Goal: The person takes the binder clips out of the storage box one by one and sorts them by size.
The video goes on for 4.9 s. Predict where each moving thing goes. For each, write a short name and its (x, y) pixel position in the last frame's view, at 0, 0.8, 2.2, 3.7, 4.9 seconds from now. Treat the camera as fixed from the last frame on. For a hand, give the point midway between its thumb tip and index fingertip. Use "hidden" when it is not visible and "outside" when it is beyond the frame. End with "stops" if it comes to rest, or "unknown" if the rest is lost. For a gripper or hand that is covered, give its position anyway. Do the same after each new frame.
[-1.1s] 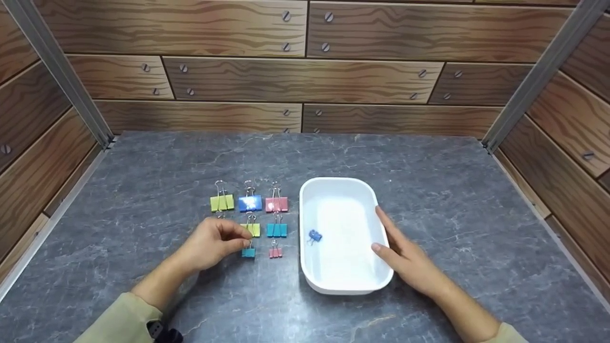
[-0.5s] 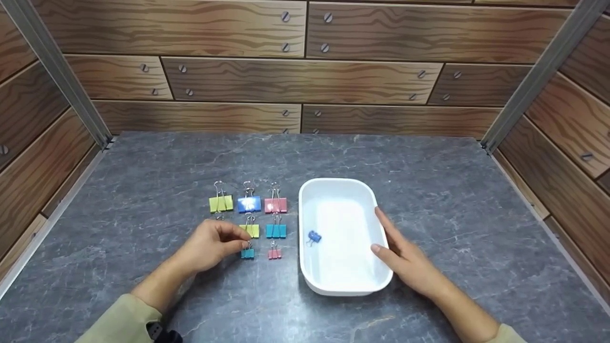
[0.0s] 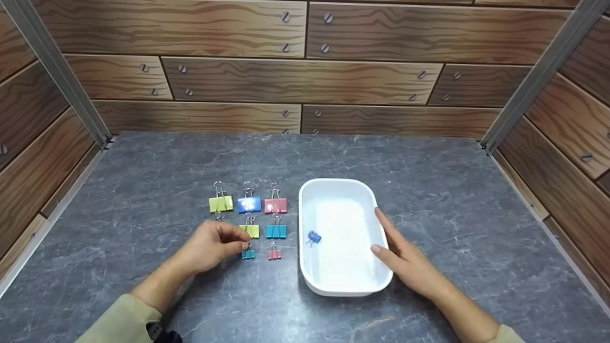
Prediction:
small blue binder clip: (315, 237) (315, 237) (318, 239) (326, 226) (238, 232)
left hand: (260, 247) (275, 229) (328, 243) (339, 222) (254, 227)

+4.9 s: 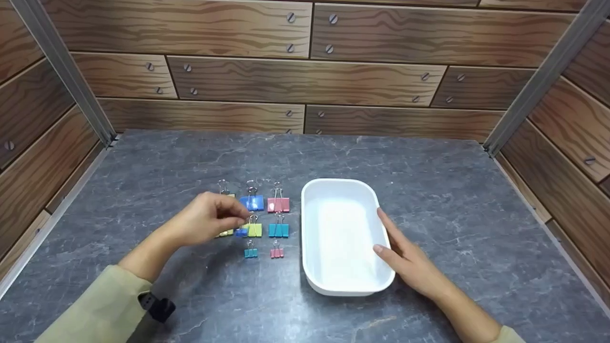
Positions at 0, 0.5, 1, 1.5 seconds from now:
small blue binder clip: (241, 231) (227, 248) (221, 254) (223, 254)
left hand: (257, 225) (244, 240) (239, 247) (239, 245)

